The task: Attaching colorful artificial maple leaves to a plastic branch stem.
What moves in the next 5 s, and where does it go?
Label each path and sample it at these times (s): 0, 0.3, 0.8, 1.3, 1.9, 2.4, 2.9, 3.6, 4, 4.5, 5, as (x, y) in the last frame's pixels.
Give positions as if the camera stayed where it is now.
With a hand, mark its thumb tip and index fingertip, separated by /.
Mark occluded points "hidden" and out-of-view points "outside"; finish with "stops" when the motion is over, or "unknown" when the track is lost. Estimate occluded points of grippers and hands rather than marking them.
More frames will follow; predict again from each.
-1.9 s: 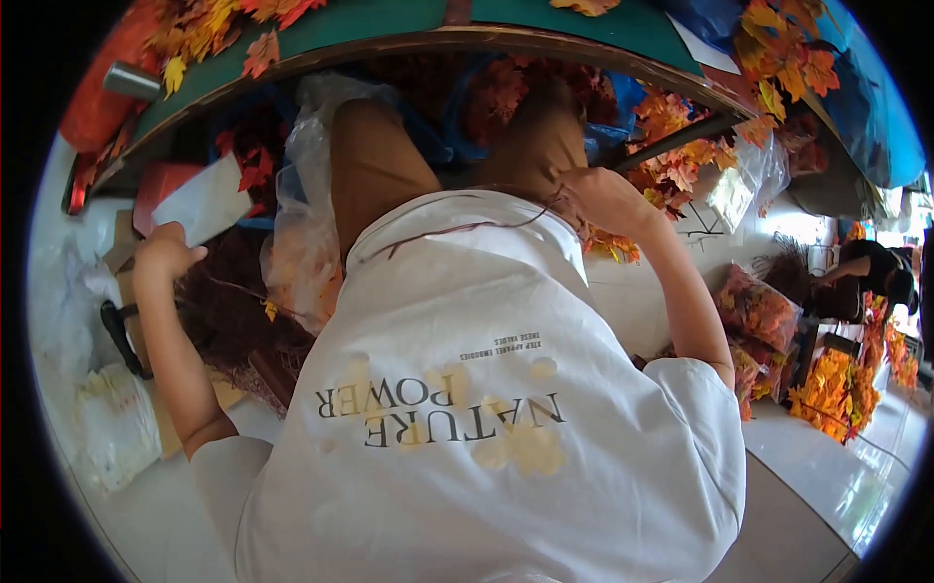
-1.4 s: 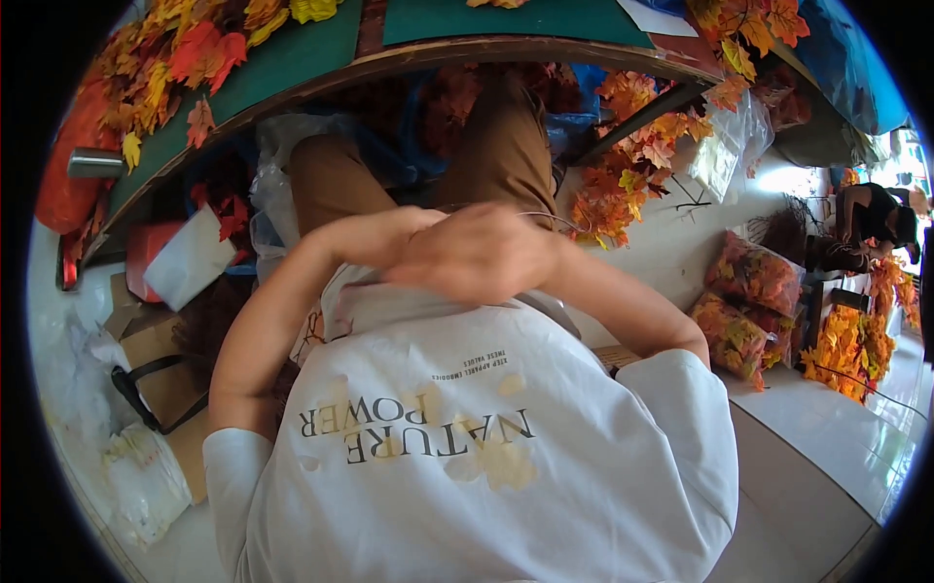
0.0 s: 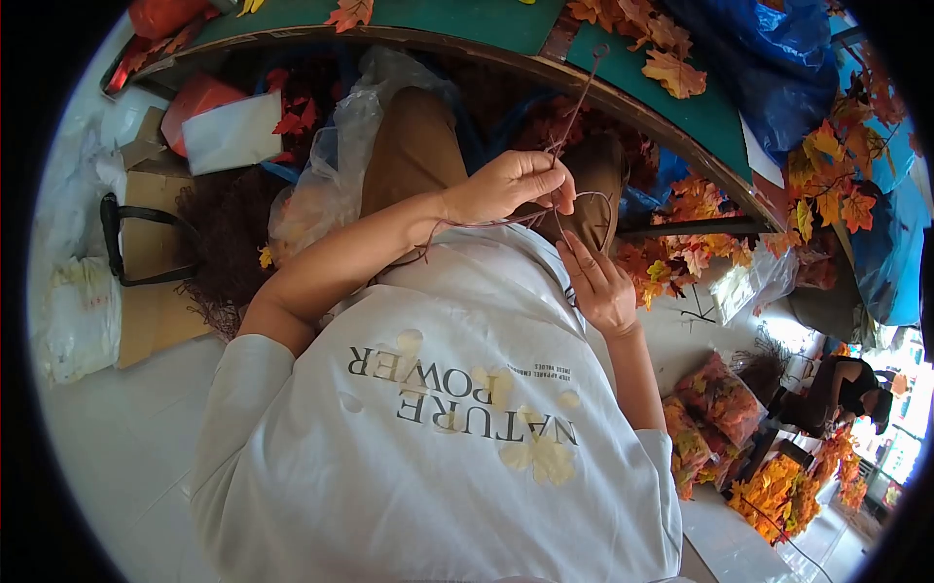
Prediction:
brown plastic branch stem: (537, 213) (556, 202) (531, 221) (496, 200) (514, 215) (441, 217) (442, 162) (483, 150) (510, 127) (508, 127) (500, 140)
left hand: (562, 173)/(570, 196) (576, 182)/(582, 203) (529, 250)/(565, 207) (495, 225)/(527, 199) (396, 226)/(400, 209) (361, 221)/(345, 239) (437, 251)/(422, 248) (496, 81)/(530, 95) (530, 117)/(542, 144) (506, 84)/(538, 97) (486, 145)/(510, 155)
right hand: (581, 270)/(569, 241) (585, 269)/(577, 248) (648, 237)/(651, 225) (578, 207)/(571, 202) (721, 240)/(710, 232) (631, 245)/(637, 210) (466, 134)/(415, 117) (497, 194)/(495, 175) (572, 80)/(567, 50) (567, 68)/(562, 64) (531, 95)/(534, 110)

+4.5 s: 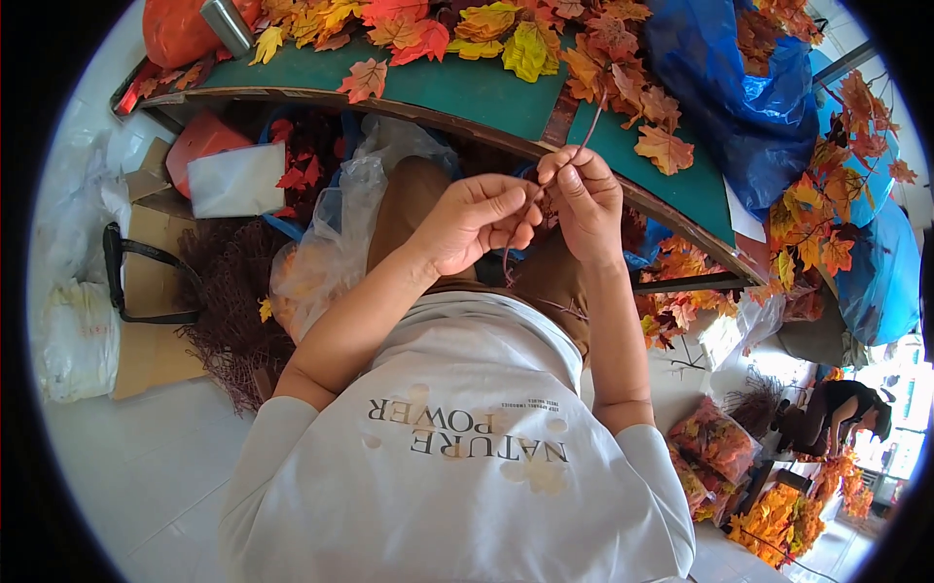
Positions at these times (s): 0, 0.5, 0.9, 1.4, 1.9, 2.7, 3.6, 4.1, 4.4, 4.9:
brown plastic branch stem: (514, 233) (508, 247) (433, 174) (469, 148) (498, 131) (525, 155) (521, 179) (527, 166) (520, 180) (534, 187)
orange and coral maple leaf sprig: hidden hidden hidden hidden (617, 26) (587, 56) (553, 113) (547, 147) (608, 139) (609, 115)
left hand: (510, 183)/(538, 193) (493, 246)/(514, 254) (440, 95)/(438, 88) (479, 73)/(480, 73) (503, 75)/(507, 76) (523, 69)/(531, 72) (523, 95)/(529, 95) (531, 99)/(537, 103) (547, 117)/(545, 112) (565, 124)/(566, 115)
right hand: (566, 167)/(561, 163) (535, 202)/(536, 212) (652, 80)/(649, 71) (622, 78)/(616, 72) (626, 36)/(622, 28) (588, 72)/(579, 46) (537, 142)/(541, 122) (538, 174)/(539, 155) (592, 152)/(592, 148) (585, 134)/(588, 130)

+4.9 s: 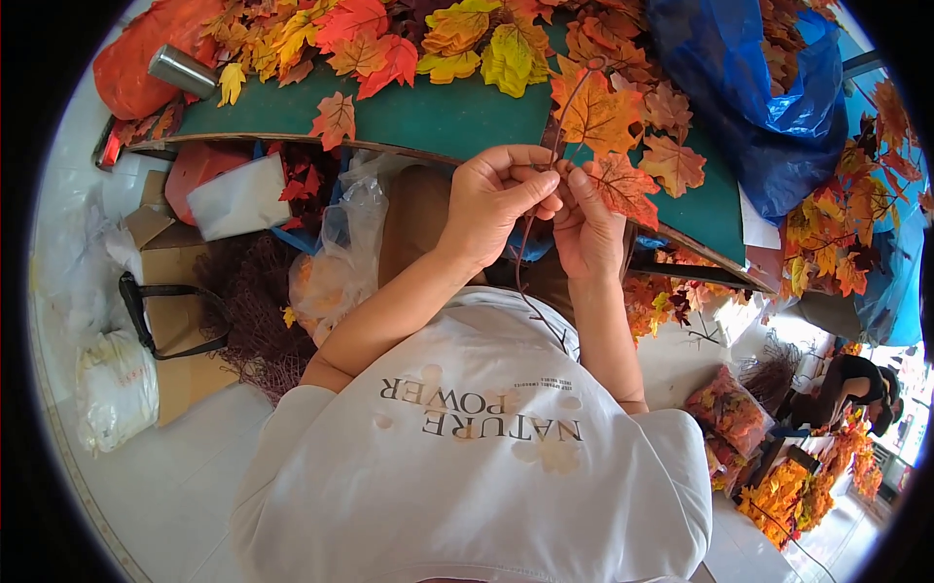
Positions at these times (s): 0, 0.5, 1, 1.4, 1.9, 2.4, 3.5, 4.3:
brown plastic branch stem: (522, 245) (522, 247) (518, 241) (508, 247) (506, 245) (500, 240) (467, 218) (475, 211)
orange and coral maple leaf sprig: (606, 147) (605, 155) (592, 168) (589, 170) (586, 171) (438, 149) (370, 140) (389, 121)
yellow-green maple leaf sprig: hidden hidden hidden hidden hidden hidden outside (538, 16)
left hand: (552, 175)/(554, 158) (546, 176)/(552, 162) (542, 177)/(547, 163) (534, 182)/(539, 173) (540, 181)/(545, 174) (472, 185)/(467, 161) (428, 171)/(437, 150) (445, 154)/(457, 138)
right hand: (578, 175)/(582, 166) (575, 179)/(584, 168) (565, 182)/(580, 172) (557, 186)/(569, 176) (554, 187)/(564, 179) (469, 173)/(475, 151) outside outside

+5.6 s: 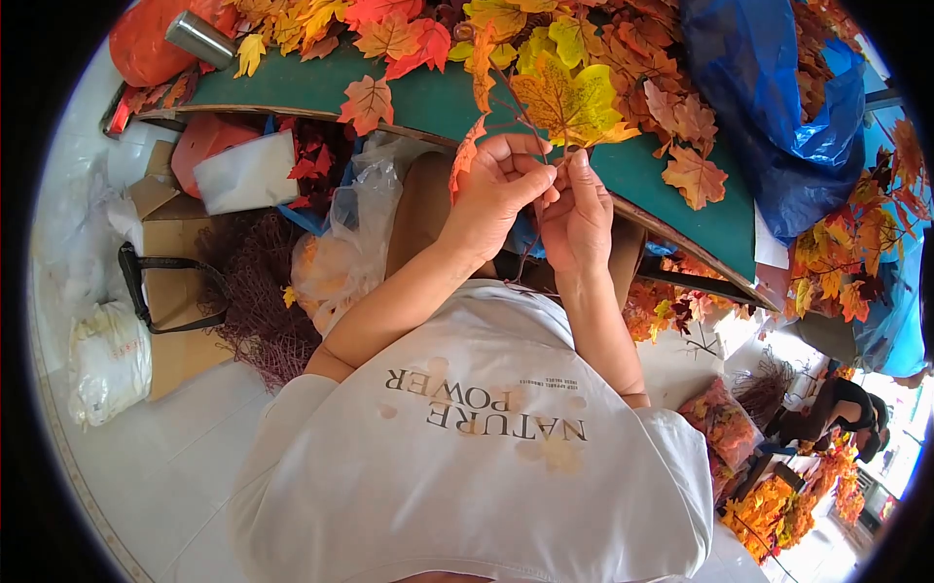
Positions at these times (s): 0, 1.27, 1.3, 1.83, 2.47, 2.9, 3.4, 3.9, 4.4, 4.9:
brown plastic branch stem: (534, 226) (537, 226) (542, 227) (552, 236) (554, 237) (550, 228) (526, 227) (445, 236) (438, 233) (453, 231)
orange and coral maple leaf sprig: (476, 111) (463, 115) (471, 116) (505, 123) (511, 123) (511, 115) (467, 121) (285, 165) (350, 134) (375, 125)
yellow-green maple leaf sprig: (572, 105) (619, 136) (621, 135) (591, 135) (596, 135) (616, 140) (580, 150) (332, 204) (362, 110) (411, 92)
left hand: (549, 169)/(547, 150) (547, 167)/(542, 148) (552, 172)/(547, 154) (568, 187)/(563, 171) (568, 187)/(566, 171) (567, 181)/(569, 167) (531, 178)/(531, 162) (403, 196)/(404, 187) (402, 194)/(393, 160) (433, 195)/(429, 157)
right hand: (586, 155)/(569, 164) (595, 179)/(601, 180) (597, 178)/(600, 180) (589, 179)/(582, 185) (587, 181)/(584, 185) (585, 178)/(594, 177) (540, 178)/(545, 172) (538, 142)/(529, 118) (668, 85)/(661, 73) (680, 68)/(659, 48)

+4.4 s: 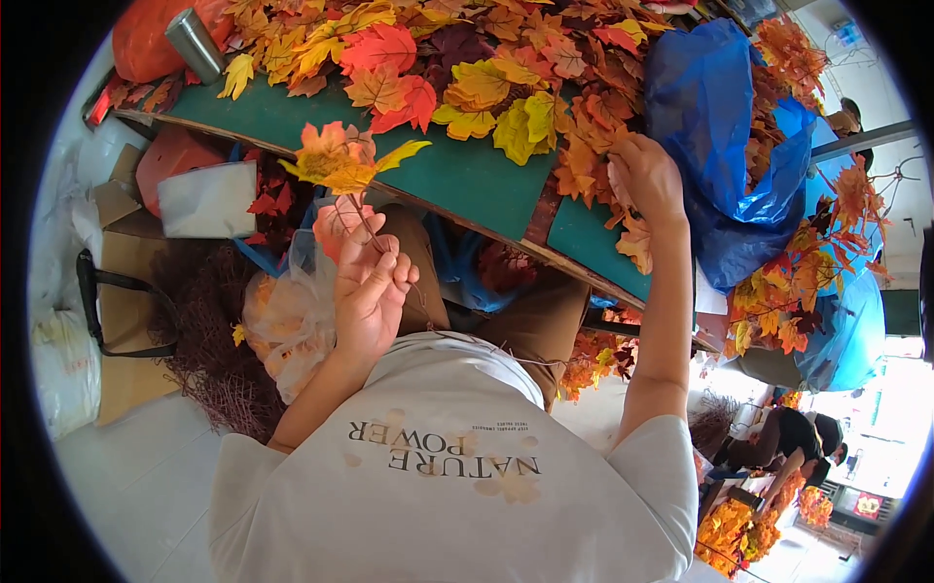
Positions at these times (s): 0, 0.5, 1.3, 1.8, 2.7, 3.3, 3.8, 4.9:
brown plastic branch stem: (416, 291) (432, 292) (457, 281) (460, 281) (457, 277) (457, 275) (453, 277) (479, 278)
orange and coral maple leaf sprig: (340, 187) (368, 183) (384, 167) (389, 167) (393, 165) (392, 164) (390, 166) (419, 158)
yellow-green maple leaf sprig: (355, 165) (405, 155) (444, 117) (451, 122) (461, 131) (460, 129) (460, 132) (476, 117)
orange maple leaf sprig: hidden (595, 134) (623, 132) (609, 101) (608, 105) (609, 107) (607, 114) (532, 194)
left hand: (385, 252)/(377, 218) (416, 257)/(414, 220) (439, 218)/(443, 200) (449, 217)/(451, 199) (454, 219)/(456, 203) (455, 219)/(457, 203) (453, 219)/(455, 204) (496, 219)/(495, 190)
right hand: (626, 158)/(622, 147) (640, 144)/(624, 126) (649, 118)/(645, 110) (652, 120)/(653, 94) (623, 135)/(616, 118) (600, 128)/(605, 131) (603, 143)/(604, 134) (540, 201)/(553, 187)

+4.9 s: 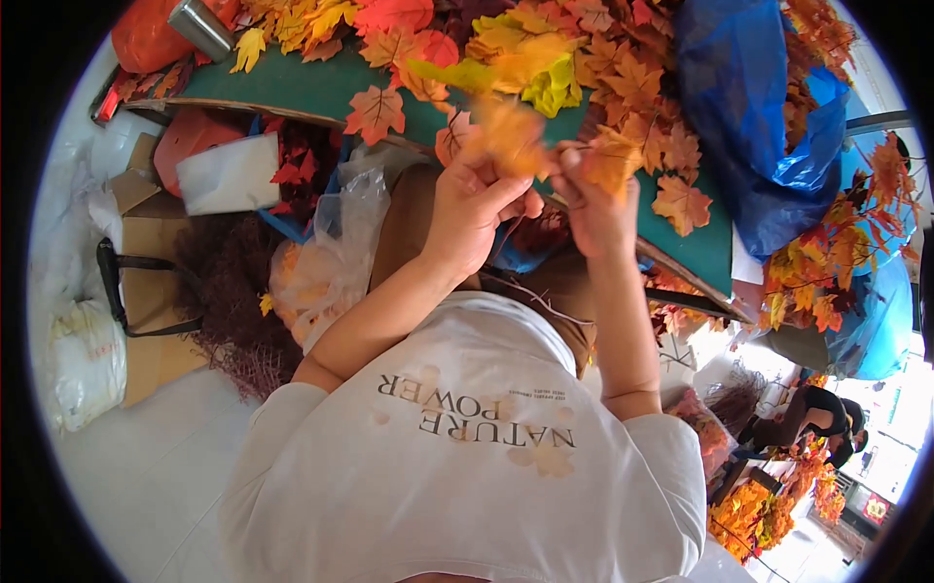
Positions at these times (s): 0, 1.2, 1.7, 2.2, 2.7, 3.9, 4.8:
brown plastic branch stem: (508, 233) (526, 245) (528, 246) (528, 244) (528, 242) (470, 266) (470, 270)
orange and coral maple leaf sprig: (441, 111) (474, 129) (483, 128) (497, 126) (503, 124) (421, 92) (404, 188)
yellow-green maple leaf sprig: (499, 67) (538, 97) (548, 101) (559, 105) (563, 110) (279, 98) (394, 212)
orange maple leaf sprig: (562, 146) (577, 170) (583, 175) (586, 182) (588, 184) (396, 178) (376, 209)
left hand: (525, 171)/(523, 141) (550, 201)/(547, 171) (552, 202)/(549, 174) (552, 207)/(551, 177) (552, 206)/(555, 174) (440, 222)/(423, 192) (406, 224)/(412, 221)
right hand: (571, 153)/(584, 139) (577, 190)/(562, 187) (574, 194)/(558, 188) (575, 191)/(561, 192) (573, 195)/(561, 196) (496, 223)/(498, 207) (418, 219)/(409, 214)

